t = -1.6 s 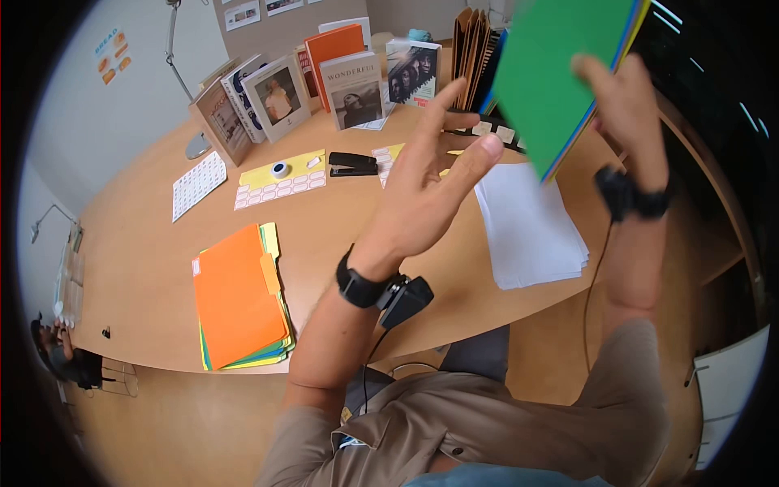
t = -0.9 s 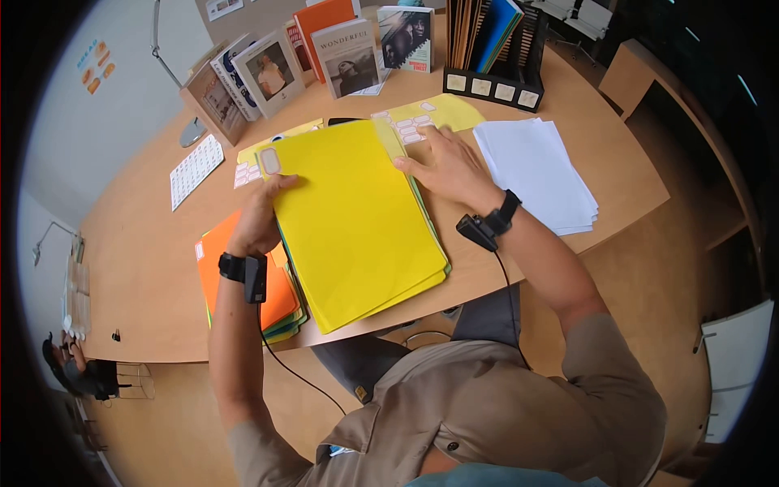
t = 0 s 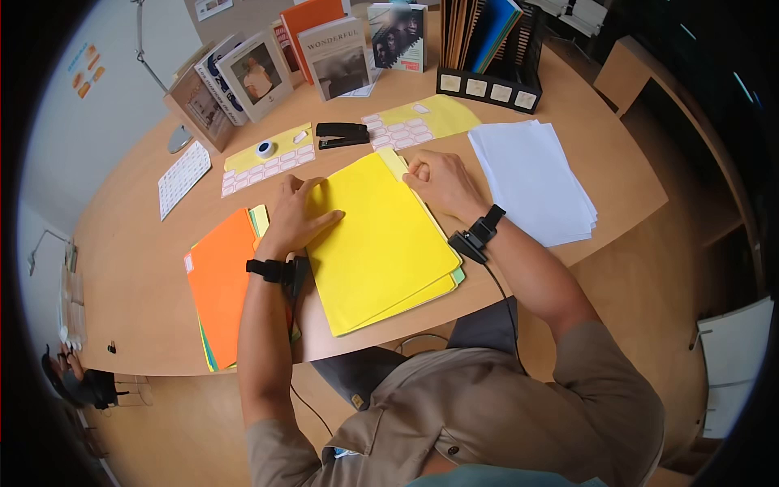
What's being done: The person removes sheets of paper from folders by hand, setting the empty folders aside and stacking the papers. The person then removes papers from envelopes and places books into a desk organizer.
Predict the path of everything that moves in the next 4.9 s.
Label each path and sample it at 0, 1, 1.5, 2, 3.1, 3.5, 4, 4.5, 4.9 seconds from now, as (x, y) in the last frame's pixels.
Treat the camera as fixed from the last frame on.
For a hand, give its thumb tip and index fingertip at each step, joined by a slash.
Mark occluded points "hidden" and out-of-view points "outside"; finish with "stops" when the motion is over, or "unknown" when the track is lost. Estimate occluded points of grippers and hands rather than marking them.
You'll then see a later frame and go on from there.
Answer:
yellow folder: (377, 237) (376, 240) (365, 232) (362, 237) (360, 225) (356, 242) (195, 283) (226, 297) (242, 284)
white paper sheet: hidden hidden hidden hidden (368, 340) (383, 139) (507, 147) (540, 186) (548, 187)
left hand: (336, 217)/(319, 181) (289, 192)/(296, 186) (301, 187)/(302, 176) (308, 194)/(307, 181) (290, 180)/(291, 174) (281, 184)/(286, 184) (164, 204)/(168, 203) (196, 241)/(201, 232) (209, 225)/(207, 211)
right hand: (405, 182)/(420, 180) (395, 174)/(383, 176) (393, 206)/(397, 190) (388, 218)/(384, 198) (389, 200)/(384, 210) (418, 155)/(422, 161) (547, 130)/(549, 140) (565, 161)/(569, 166) (569, 164)/(576, 169)

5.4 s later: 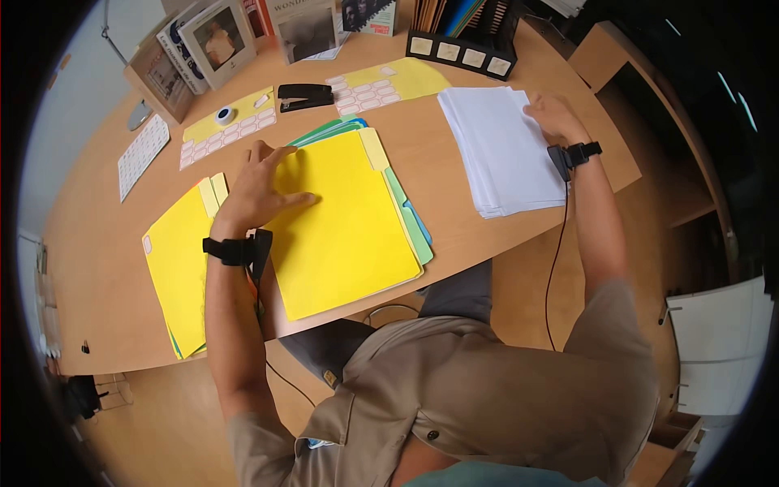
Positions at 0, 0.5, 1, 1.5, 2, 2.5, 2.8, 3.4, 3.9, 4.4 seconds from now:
yellow folder: (343, 225) (337, 224) (341, 222) (343, 228) (309, 230) (274, 207) (175, 239) (205, 265) (181, 264) (181, 264)
green folder: hidden hidden hidden hidden hidden (320, 225) (320, 225) (320, 225) (320, 225) (336, 215)
white paper sheet: hidden hidden hidden hidden (347, 145) (344, 126) (351, 114) (497, 133) (507, 149) (509, 141)
left hand: (306, 200)/(292, 153) (303, 204)/(287, 151) (304, 203)/(287, 146) (277, 169)/(273, 154) (243, 154)/(250, 151) (182, 146)/(188, 151) (119, 182)/(126, 174) (162, 226)/(164, 213) (233, 166)/(230, 132) (306, 193)/(283, 146)
right hand: (528, 112)/(533, 112) (364, 162)/(368, 145) (350, 164)/(355, 147) (357, 135)/(353, 153) (364, 147)/(368, 147) (388, 121)/(380, 124) (415, 88)/(404, 87) (526, 95)/(517, 97) (532, 118)/(534, 123) (386, 141)/(390, 138)

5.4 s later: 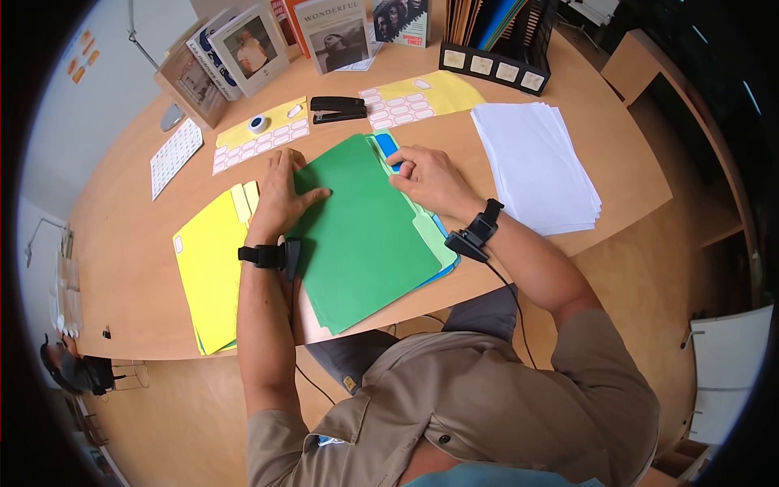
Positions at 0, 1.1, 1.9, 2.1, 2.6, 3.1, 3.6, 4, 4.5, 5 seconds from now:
green folder: (363, 235) (309, 241) (347, 217) (362, 216) (372, 218) (371, 216) (374, 221) (379, 224) (278, 214) (226, 265)
white paper sheet: hidden (355, 231) (416, 259) (404, 223) (370, 133) (383, 150) (383, 148) (385, 143) (456, 127) (544, 162)
left hand: (323, 192)/(303, 165) (265, 162)/(275, 159) (265, 160)/(270, 159) (269, 159)/(275, 155) (286, 164)/(294, 153) (284, 163)/(295, 157) (289, 163)/(298, 162) (297, 164)/(303, 157) (186, 155)/(194, 147) (184, 221)/(192, 206)
right hand: (398, 180)/(395, 169) (384, 203)/(391, 161) (393, 194)/(382, 172) (390, 185)/(380, 164) (393, 189)/(387, 149) (392, 184)/(386, 142) (386, 182)/(380, 140) (389, 175)/(390, 160) (513, 96)/(506, 93) (572, 134)/(567, 136)

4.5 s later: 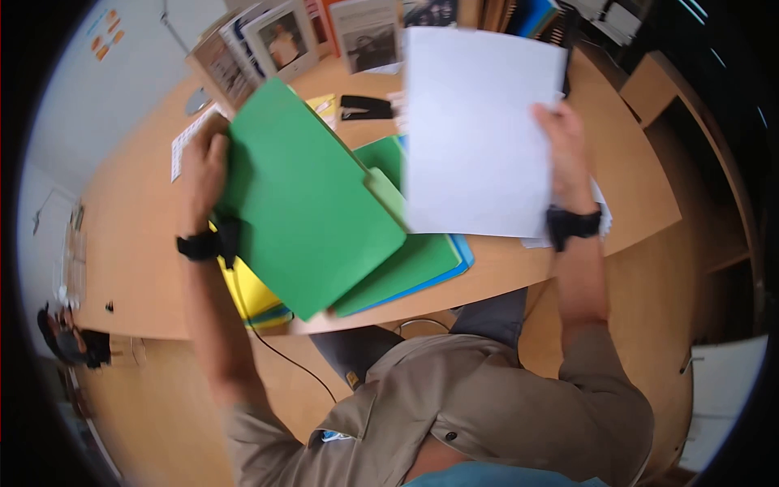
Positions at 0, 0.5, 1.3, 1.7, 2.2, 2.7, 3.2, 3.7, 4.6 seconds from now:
green folder: (304, 201) (243, 249) (229, 249) stops
green folder: (414, 258) (414, 258) (414, 258) (383, 221) (384, 230) (385, 228) (381, 225) (394, 230) (390, 230)
white paper sheet: (481, 134) (559, 176) stops
left hand: (217, 135)/(226, 129) (203, 202)/(213, 189) (344, 182)/(332, 140) (356, 196)/(332, 148) (348, 168)/(332, 153) (322, 142)/(330, 139) (312, 147)/(324, 146) (327, 148)/(336, 144) (341, 163)/(348, 140)
right hand: (535, 109)/(528, 106) (588, 151)/(583, 153) (560, 108)/(561, 105) (414, 171)/(415, 163) (414, 182)/(414, 172) (415, 173)/(407, 165) (407, 165)/(400, 167) (405, 172)/(396, 184) (432, 147)/(429, 153)

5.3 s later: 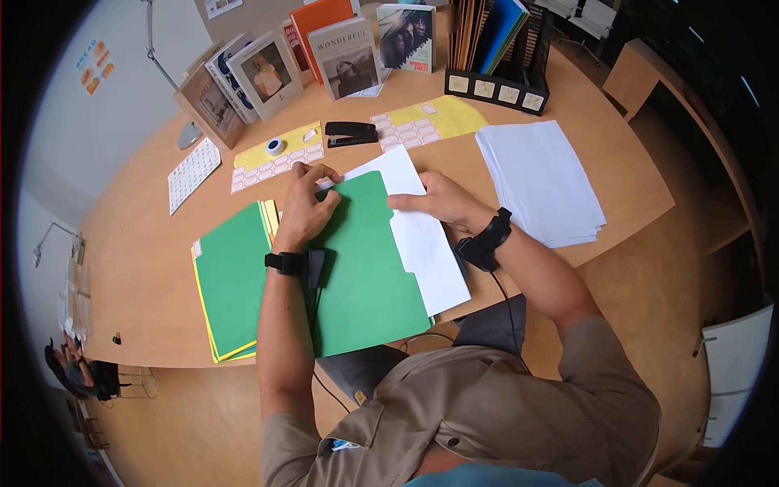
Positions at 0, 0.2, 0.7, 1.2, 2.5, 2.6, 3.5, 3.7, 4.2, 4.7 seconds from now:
green folder: (365, 265) (368, 261) (279, 242) (247, 277) (230, 278) stops
blue folder: (426, 287) (426, 287) (426, 287) (426, 287) (379, 251) (380, 250) (385, 249) (385, 249) (357, 247) (382, 255)
white paper sheet: (424, 237) (425, 229) (469, 141) (543, 180) stops
white paper sheet: hidden hidden hidden hidden hidden hidden hidden hidden (385, 206) (401, 201)
left hand: (329, 195)/(333, 182) (333, 194)/(334, 181) (203, 162)/(212, 160) (208, 226)/(211, 224) (356, 228)/(331, 184) (356, 227)/(331, 182) (359, 228)/(332, 181) (349, 204)/(335, 178) (302, 174)/(305, 150) (328, 175)/(327, 151)
right hand: (393, 205)/(389, 199) (394, 202)/(391, 197) (508, 111)/(504, 106) (564, 152)/(554, 144) (402, 207)/(404, 192) (401, 207)/(405, 191) (403, 199)/(406, 187) (403, 192)/(407, 183) (393, 195)/(400, 188) (391, 209)/(401, 164)

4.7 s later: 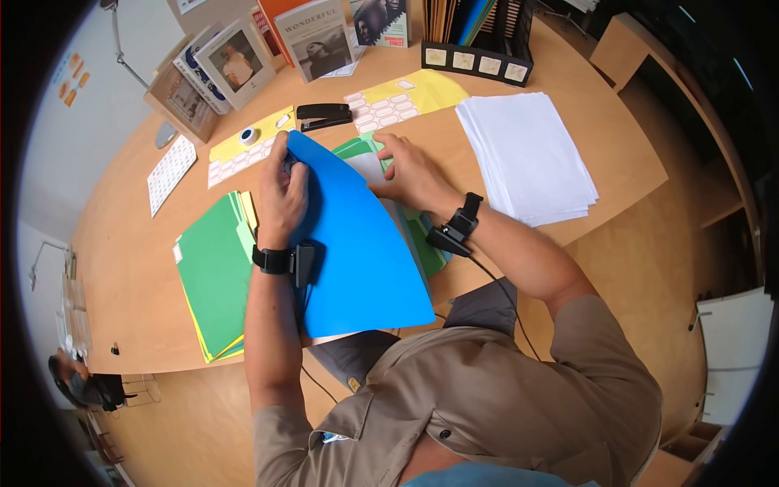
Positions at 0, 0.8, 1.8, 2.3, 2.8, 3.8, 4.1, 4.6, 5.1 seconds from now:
blue folder: (355, 243) (356, 238) (358, 222) (302, 238) (219, 275) (209, 279) stops
green folder: (426, 246) (426, 246) (426, 246) (426, 246) (426, 246) (426, 246) (358, 233) (361, 232) (353, 217)
white paper sheet: (377, 183) (379, 322) (384, 147) (420, 117) (535, 155) (523, 156) stops
left hand: (299, 162)/(297, 137) (309, 163)/(309, 152) (288, 162)/(287, 156) (230, 163)/(232, 166) (187, 219)/(193, 207) (266, 184)/(259, 161) (330, 201)/(307, 166) (326, 198)/(299, 171) (281, 168)/(282, 159)
right hand: (367, 192)/(375, 144) (368, 181)/(364, 168) (373, 150)/(372, 159) (480, 68)/(473, 71) (562, 123)/(552, 119) (567, 61)/(563, 54) (422, 115)/(415, 112) (390, 169)/(384, 165) (377, 173)/(379, 167)

